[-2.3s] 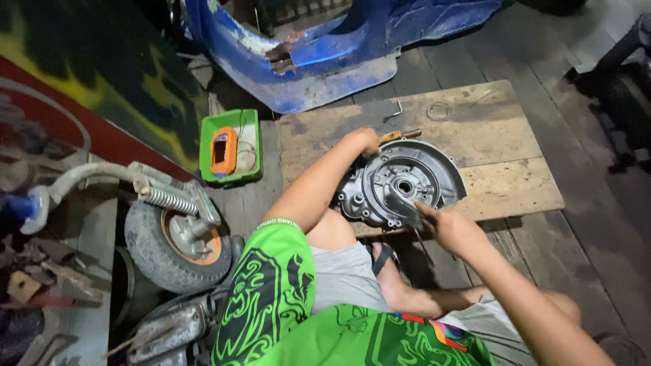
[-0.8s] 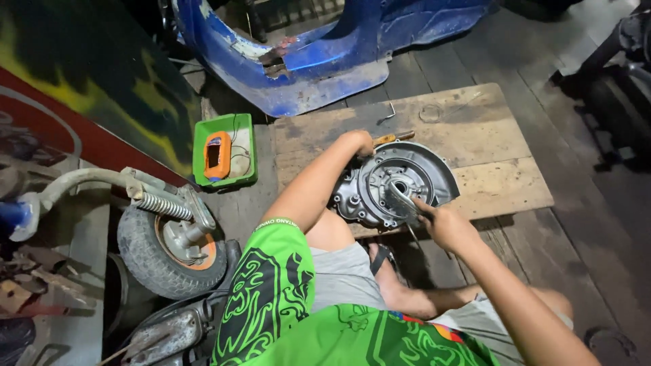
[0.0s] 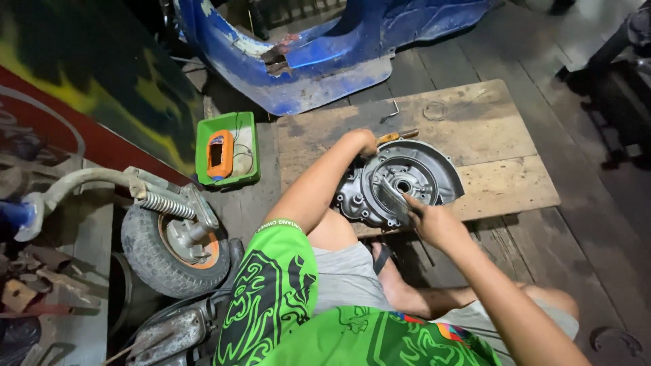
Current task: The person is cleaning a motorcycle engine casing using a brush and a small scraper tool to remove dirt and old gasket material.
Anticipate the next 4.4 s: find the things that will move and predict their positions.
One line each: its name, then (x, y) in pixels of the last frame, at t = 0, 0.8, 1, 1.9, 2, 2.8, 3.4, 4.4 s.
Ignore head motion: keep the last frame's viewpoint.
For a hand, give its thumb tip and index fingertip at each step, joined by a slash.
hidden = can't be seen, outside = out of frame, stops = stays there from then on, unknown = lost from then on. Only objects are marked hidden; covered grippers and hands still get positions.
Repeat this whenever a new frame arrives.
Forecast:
wire brush with red handle: (408, 205) (498, 181) (480, 180) stops
paintbrush with yellow wooden handle: (382, 139) (401, 122) (415, 132) (420, 174) (407, 177) (416, 188) (430, 189) (436, 192)
left hand: (372, 151)/(366, 151) (395, 134)/(382, 131) (403, 141)/(397, 136) (386, 143)/(385, 139) (384, 150)/(381, 144) (378, 153)/(373, 143) (379, 153)/(373, 141) (375, 154)/(369, 147)
right hand: (413, 218)/(406, 200) (492, 187)/(503, 177) (477, 188)/(487, 170) (408, 177)/(408, 170) (400, 182)/(402, 174) (409, 197)/(406, 191) (416, 193)/(416, 188) (423, 190)/(425, 191)

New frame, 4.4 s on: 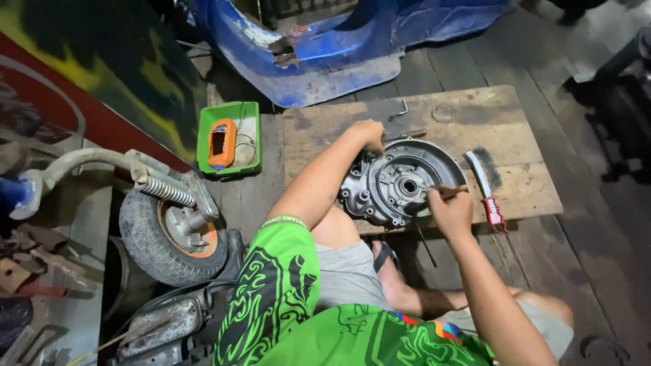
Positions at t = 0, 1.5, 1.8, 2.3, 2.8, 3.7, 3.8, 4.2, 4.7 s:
paintbrush with yellow wooden handle: (444, 195) (423, 200) (421, 198) (428, 200) (425, 188) (431, 202) (431, 189) (424, 186) (429, 188)
right hand: (431, 193)/(433, 194) (415, 200)/(411, 200) (410, 198)/(408, 198) (420, 200)/(419, 199) (412, 188)/(410, 185) (422, 199)/(419, 198) (419, 188)/(420, 183) (415, 188)/(413, 188) (419, 186)/(417, 182)

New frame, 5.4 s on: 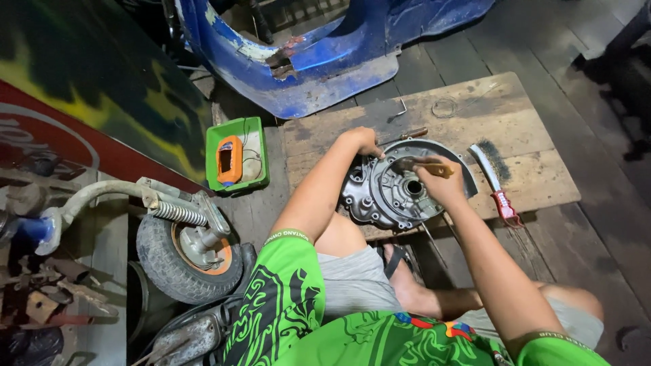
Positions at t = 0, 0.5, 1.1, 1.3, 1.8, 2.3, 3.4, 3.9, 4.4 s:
paintbrush with yellow wooden handle: (423, 167) (427, 168) (428, 172) (421, 174) (424, 181) (417, 179) (417, 180) (431, 175) (391, 184)
left hand: (385, 156)/(374, 148) (384, 155)/(373, 146) (384, 153)/(373, 148) (384, 153)/(373, 148) (384, 152)/(372, 148) (385, 154)/(374, 146) (384, 154)/(372, 149) (390, 183)/(400, 156) (387, 193)/(396, 181)
right hand: (417, 171)/(419, 161) (416, 170)/(417, 161) (416, 171)/(419, 163) (405, 174)/(409, 165) (413, 182)/(414, 174) (409, 180)/(412, 172) (406, 181)/(408, 173) (422, 172)/(427, 169) (468, 189)/(489, 169)

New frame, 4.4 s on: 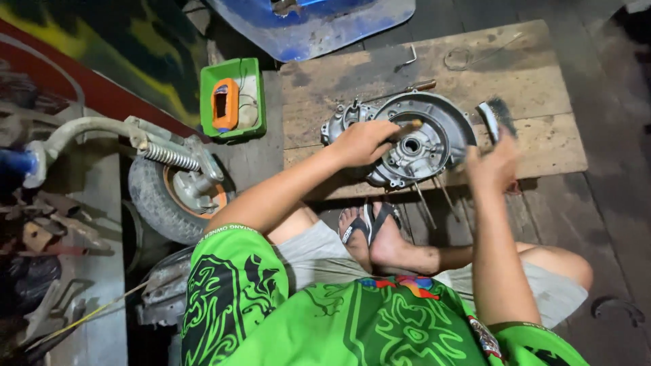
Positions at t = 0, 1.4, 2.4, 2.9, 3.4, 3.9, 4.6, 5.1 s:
wire brush with red handle: (495, 140) (410, 144) (416, 153) (444, 117) (473, 154) (447, 111) (447, 115) (477, 160)
paintbrush with yellow wooden handle: (395, 133) (380, 98) (383, 95) (384, 100) (387, 102) (388, 106) stops
left hand: (389, 143)/(401, 131) (384, 121)/(376, 116) (383, 122)/(373, 114) (383, 128)/(376, 124) (385, 130)/(377, 125) stops
right hand: (475, 146)/(503, 126) (417, 157)/(414, 139) (428, 172)/(425, 143) (450, 125)/(450, 121) (481, 171)/(478, 155) (457, 126)/(447, 110) (456, 129)/(448, 112) (484, 180)/(479, 172)

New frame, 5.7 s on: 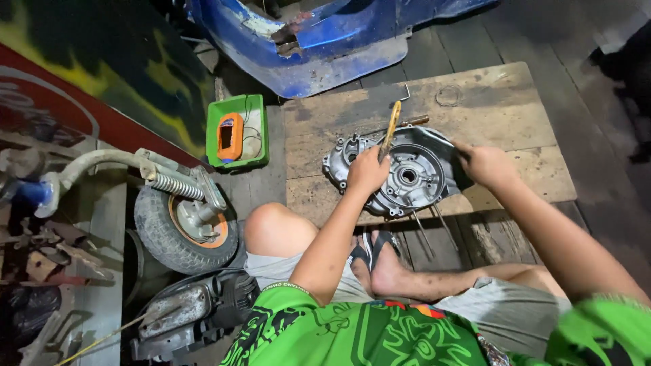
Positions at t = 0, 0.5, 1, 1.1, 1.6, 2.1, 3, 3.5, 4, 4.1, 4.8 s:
wire brush with red handle: (455, 145) (454, 139) (460, 140) (453, 137) (422, 125) (422, 125) (422, 124) (428, 131) (475, 169) (480, 183) (503, 156)
paintbrush with yellow wooden handle: (389, 135) (394, 134) (396, 134) (398, 135) (397, 134) (401, 132) (399, 131) (399, 130) (399, 131) (403, 132) (403, 136)
left hand: (387, 158)/(380, 152) (390, 159)/(383, 151) (392, 160)/(386, 151) (394, 160)/(387, 151) (392, 159)/(385, 151) (396, 161)/(390, 149) (398, 158)/(389, 149) (400, 157)/(390, 146) (399, 156)/(390, 147) (401, 158)/(392, 148) (397, 161)/(391, 152)
right hand: (463, 159)/(453, 143) (459, 151)/(466, 147) (473, 152)/(477, 151) (463, 147)/(468, 145) (432, 124)/(427, 128) (427, 131)/(429, 135) (425, 136)/(415, 134) (433, 134)/(428, 136) (488, 185)/(474, 161) (485, 207)/(482, 181) (498, 165)/(506, 152)

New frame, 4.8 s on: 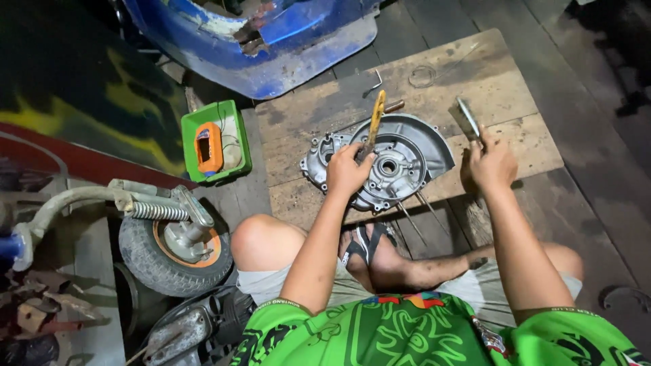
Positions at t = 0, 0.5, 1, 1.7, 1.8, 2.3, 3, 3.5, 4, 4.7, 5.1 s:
wire brush with red handle: (477, 134) (452, 146) stops
paintbrush with yellow wooden handle: (372, 130) (398, 149) (392, 122) (433, 128) (417, 123) (361, 134) (381, 136) (385, 132) (366, 141) (385, 168) (409, 152)
left hand: (370, 157)/(363, 148) (377, 175)/(378, 160) (375, 167)/(363, 147) (370, 161)/(357, 147) (369, 161)/(355, 145) (345, 141)/(331, 133) (360, 155)/(347, 135) (360, 160)/(345, 134) (360, 158)/(343, 131) (343, 139)/(336, 132) (350, 137)/(343, 133)
right hand: (474, 144)/(480, 129) (377, 164)/(380, 161) (380, 127)/(383, 119) (427, 130)/(439, 131) (409, 122)/(422, 124) (355, 145)/(361, 144) (368, 137)/(366, 133) (378, 131)/(378, 129) (364, 146)/(360, 142) (377, 181)/(367, 183) (394, 160)/(389, 151)

